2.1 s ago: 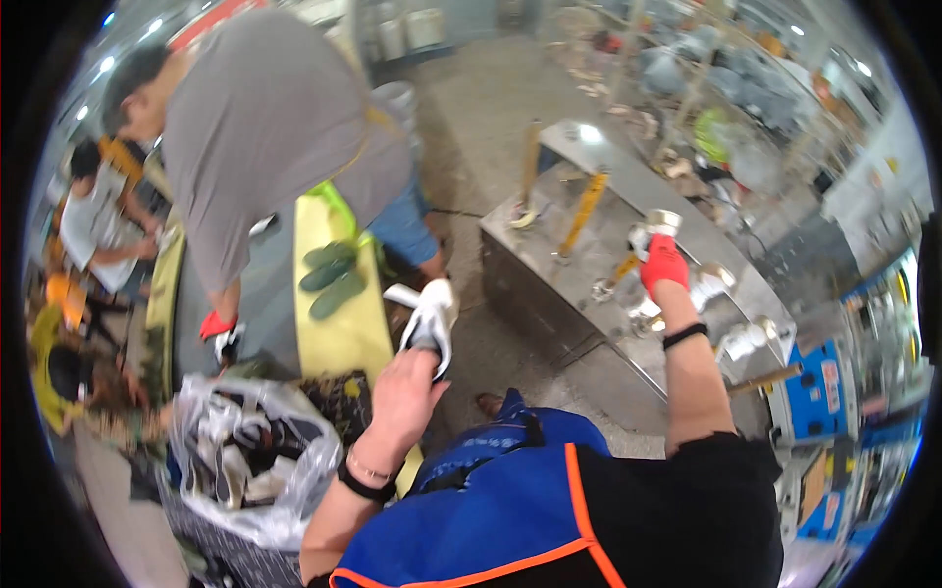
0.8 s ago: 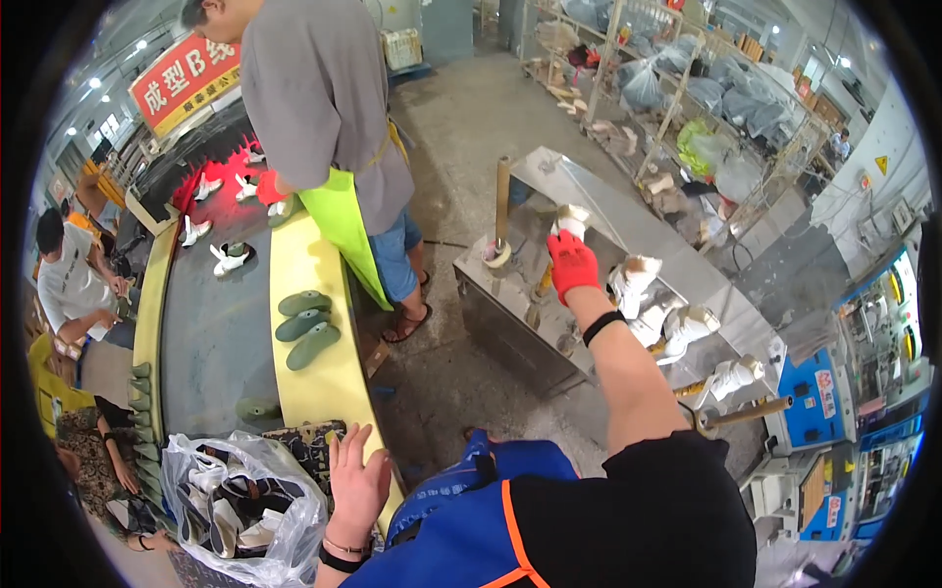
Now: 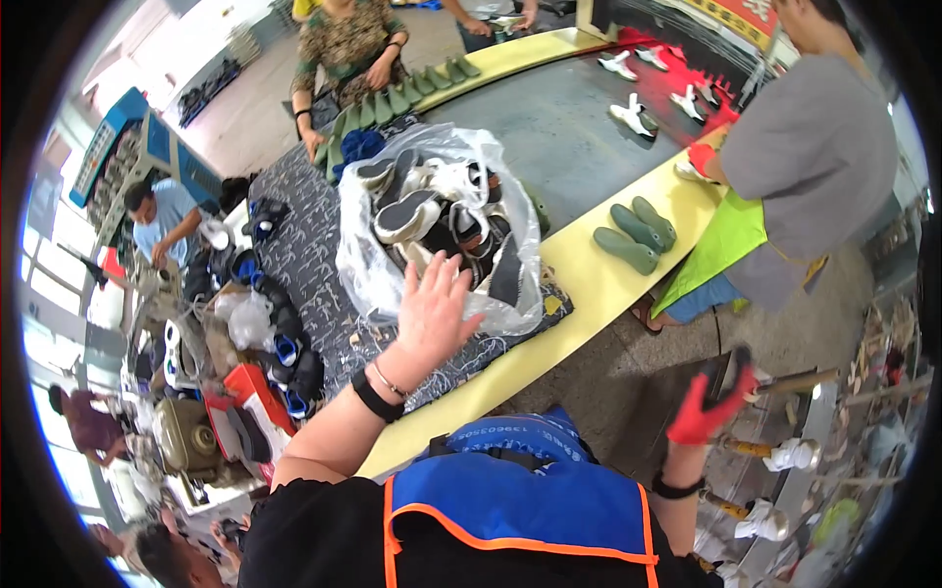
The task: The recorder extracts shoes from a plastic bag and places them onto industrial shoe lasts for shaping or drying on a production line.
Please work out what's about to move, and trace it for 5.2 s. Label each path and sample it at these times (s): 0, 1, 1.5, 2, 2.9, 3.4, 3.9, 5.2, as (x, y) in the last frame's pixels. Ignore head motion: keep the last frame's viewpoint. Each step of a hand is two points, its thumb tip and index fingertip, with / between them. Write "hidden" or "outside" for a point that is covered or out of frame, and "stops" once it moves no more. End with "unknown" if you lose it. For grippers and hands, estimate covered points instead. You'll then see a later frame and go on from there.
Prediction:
white and gold strap sneaker: hidden (443, 241) (480, 271) (484, 300) (323, 272) (362, 259) (415, 281) (346, 326)
left hand: (479, 307)/(464, 282) (446, 294)/(409, 235) (454, 308)/(451, 273) (453, 329)/(446, 293) (347, 301)/(342, 292) (385, 294)/(377, 282) (425, 320)/(413, 306) (364, 349)/(355, 346)
right hand: (707, 374)/(745, 359) (481, 253)/(497, 223) (568, 241)/(549, 247) (507, 317)/(512, 301) (489, 253)/(490, 223) (518, 225)/(517, 205) (508, 244)/(510, 215) (416, 331)/(420, 289)

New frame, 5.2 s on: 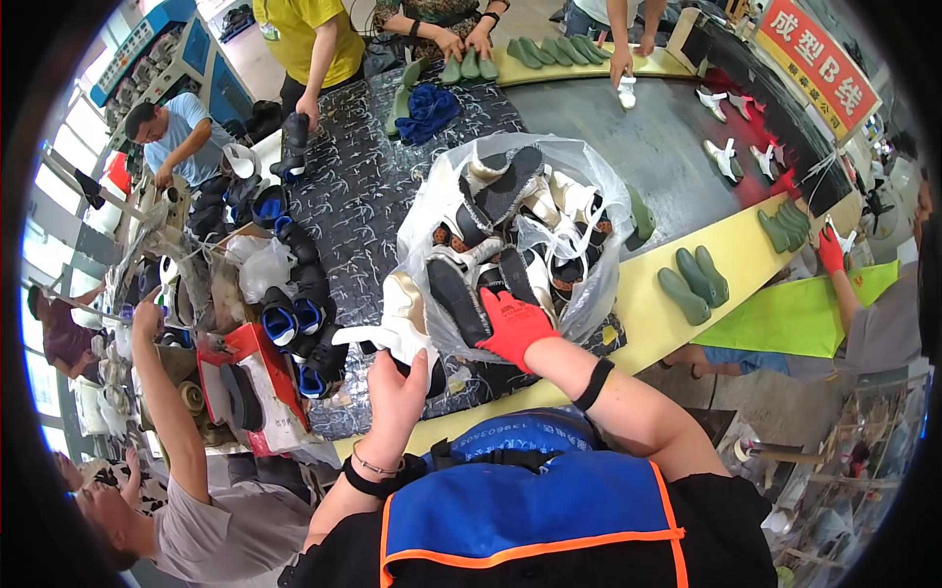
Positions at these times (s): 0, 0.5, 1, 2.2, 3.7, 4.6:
white and gold strap sneaker: (402, 323) (353, 262) (379, 246) (717, 408) (620, 381) (591, 330)
white and gold strap sneaker: hidden hidden (503, 212) (709, 448) (628, 413) (576, 361)
left hand: (421, 356)/(407, 348) (411, 293)/(379, 294) (408, 296)/(385, 286) (671, 459)/(682, 441) (598, 420)/(604, 401) (557, 348)/(572, 336)
right hand: (478, 341)/(488, 293) (472, 263)/(486, 250) (527, 196)/(517, 199) (667, 488)/(667, 484) (617, 426)/(632, 416) (692, 574)/(689, 571)

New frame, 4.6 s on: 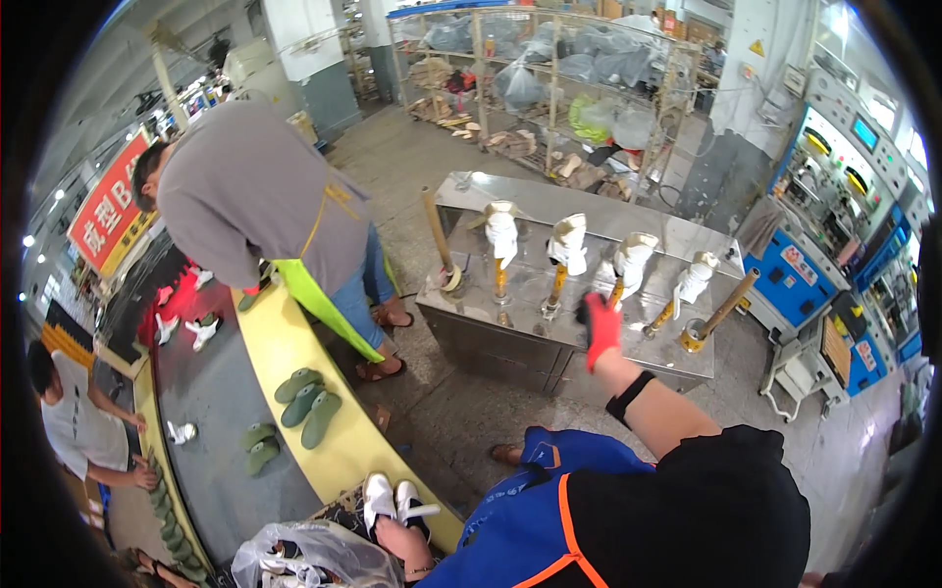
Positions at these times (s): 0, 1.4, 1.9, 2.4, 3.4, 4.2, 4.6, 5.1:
white and gold strap sneaker: (633, 260) (633, 260) (633, 260) (633, 260) (633, 260) (542, 174) (390, 402) (162, 542)
white and gold strap sneaker: (695, 278) (695, 278) (695, 278) (695, 281) (694, 285) (596, 273) (456, 375) (257, 467)
white and gold strap sneaker: (378, 503) (375, 512) (369, 512) (381, 511) (378, 502) (396, 523) stops
white and gold strap sneaker: (411, 507) (410, 493) (404, 493) (414, 492) (404, 502) (434, 507) stops
left hand: (405, 528)/(390, 519) (412, 517)/(406, 514) (413, 515)/(407, 515) (419, 515)/(414, 516) (398, 531)/(389, 528) (433, 537)/(426, 536) (438, 530)/(436, 528) (446, 525)/(443, 525)
right hand: (589, 293)/(587, 296) (680, 253)/(693, 243) unknown

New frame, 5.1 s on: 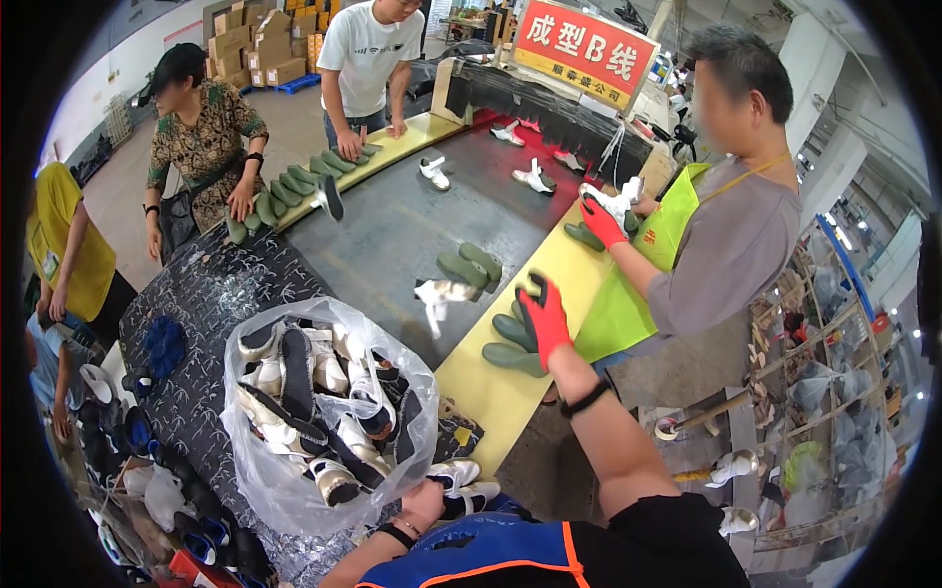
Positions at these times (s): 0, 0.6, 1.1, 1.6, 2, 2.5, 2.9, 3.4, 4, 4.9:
white and gold strap sneaker: (327, 196) (390, 226) hidden hidden hidden hidden hidden hidden hidden hidden
white and gold strap sneaker: (443, 297) (491, 278) stops
white and gold strap sneaker: (450, 475) (578, 449) (597, 500) (626, 511) (658, 534) (726, 578) stops
white and gold strap sneaker: (471, 498) (607, 469) outside outside outside stops
white and gold strap sneaker: hidden hidden hidden hidden hidden hidden hidden (342, 481) (365, 482) (243, 467)
left hand: (439, 500)/(437, 496) (560, 477)/(547, 470) (570, 510)/(563, 501) (583, 519)/(588, 508) (611, 550)/(630, 542) (574, 506)/(589, 505) (543, 501)/(551, 494) (325, 543)/(321, 542) (384, 547)/(343, 526) (314, 525)/(304, 504)
right hand: (521, 299)/(536, 281) (577, 489)/(612, 461) outside outside (640, 538)/(645, 527) outside/(709, 581) (621, 506)/(640, 489) (356, 496)/(346, 428) (385, 422)/(359, 399) (333, 427)/(352, 379)

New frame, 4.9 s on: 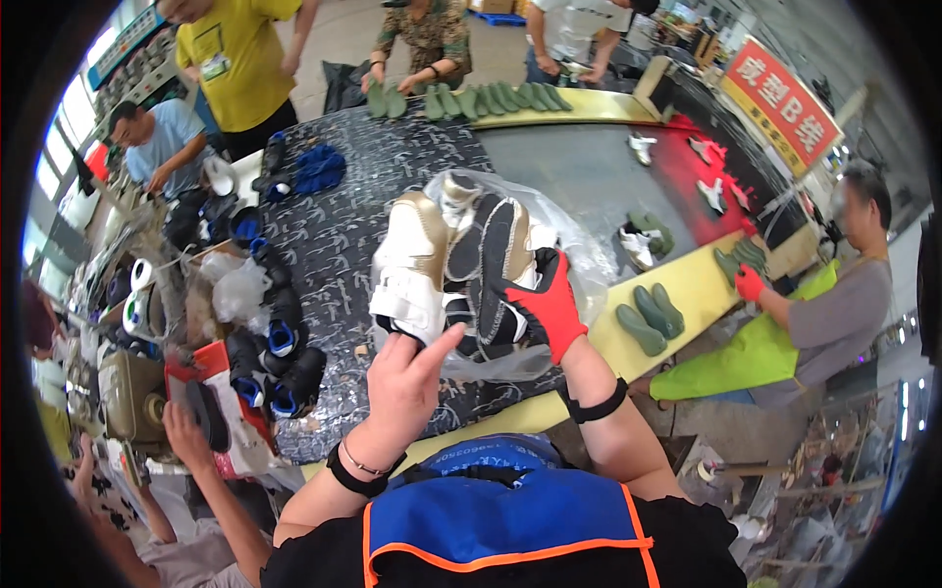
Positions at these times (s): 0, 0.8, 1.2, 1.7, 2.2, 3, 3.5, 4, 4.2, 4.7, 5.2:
white and gold strap sneaker: (714, 580) (714, 580) (714, 580) (714, 580) (714, 580) (715, 573) (714, 543) (735, 538) (715, 490) (624, 236) (583, 278)
white and gold strap sneaker: (745, 530) (745, 530) (745, 530) (745, 530) (745, 530) (745, 530) (745, 530) (776, 528) (757, 431) (587, 164) (535, 144)
white and gold strap sneaker: (411, 269) (645, 382) (678, 392) (627, 475) (633, 429) (536, 338) (532, 342) (515, 366) (518, 368) (529, 377) (579, 395)
white and gold strap sneaker: (503, 269) (667, 415) (688, 429) (642, 509) (627, 467) (540, 376) (536, 379) (525, 406) (531, 408) (542, 410) (552, 410)
left hand: (437, 358)/(459, 326) (630, 447)/(628, 430) (643, 468)/(644, 447) (596, 493)/(597, 490) (571, 452)/(583, 443) (506, 399)/(506, 378) (502, 404)/(503, 386) (487, 431)/(492, 413) (491, 433)/(498, 416) (508, 422)/(510, 418) (517, 432)/(517, 421)
right hand: (501, 284)/(530, 256) (685, 401)/(687, 405) (666, 452)/(665, 456) (655, 461)/(677, 445) (638, 472)/(648, 467) (720, 571)/outside (740, 553)/(751, 563) (772, 530)/(782, 538) (757, 470)/(782, 449) (660, 223)/(675, 217) (634, 356)/(629, 354)

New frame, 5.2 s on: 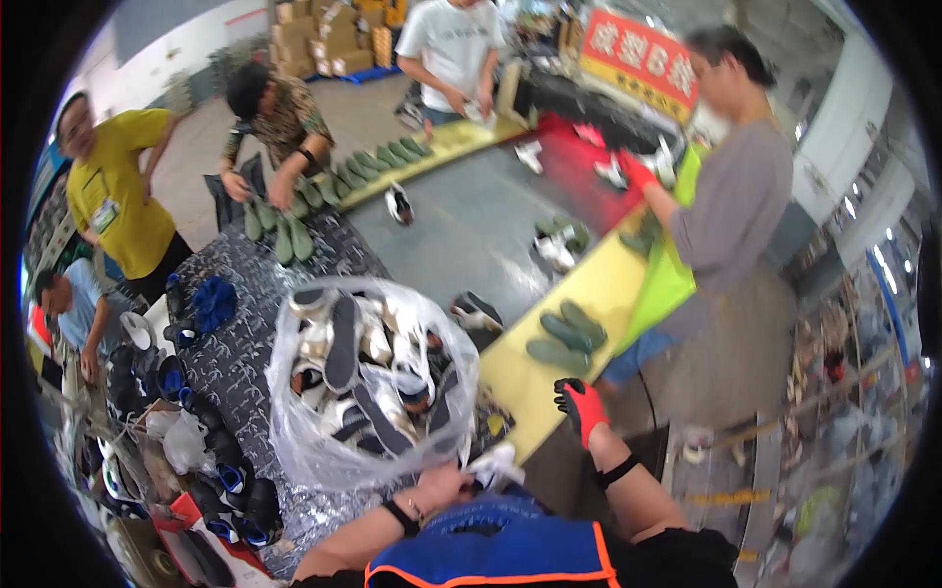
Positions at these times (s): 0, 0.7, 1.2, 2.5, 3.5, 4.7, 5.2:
white and gold strap sneaker: (516, 446) (607, 448) (568, 467) (797, 496) hidden hidden hidden
white and gold strap sneaker: (493, 469) (615, 491) (776, 557) (755, 554) hidden hidden hidden
white and gold strap sneaker: hidden hidden hidden hidden (388, 409) (398, 478) (388, 480)
left hand: (469, 498)/(467, 487) (566, 515)/(581, 503) (531, 498)/(557, 488) (551, 491)/(564, 488) (414, 502)/(405, 498) (381, 521)/(382, 517) (395, 512)/(398, 507)
right hand: (561, 385)/(557, 384) (607, 500)/(620, 488) (750, 557)/(769, 557) (770, 504)/(783, 500) (382, 411)/(403, 391) (398, 427)/(378, 399) (381, 478)/(367, 450)

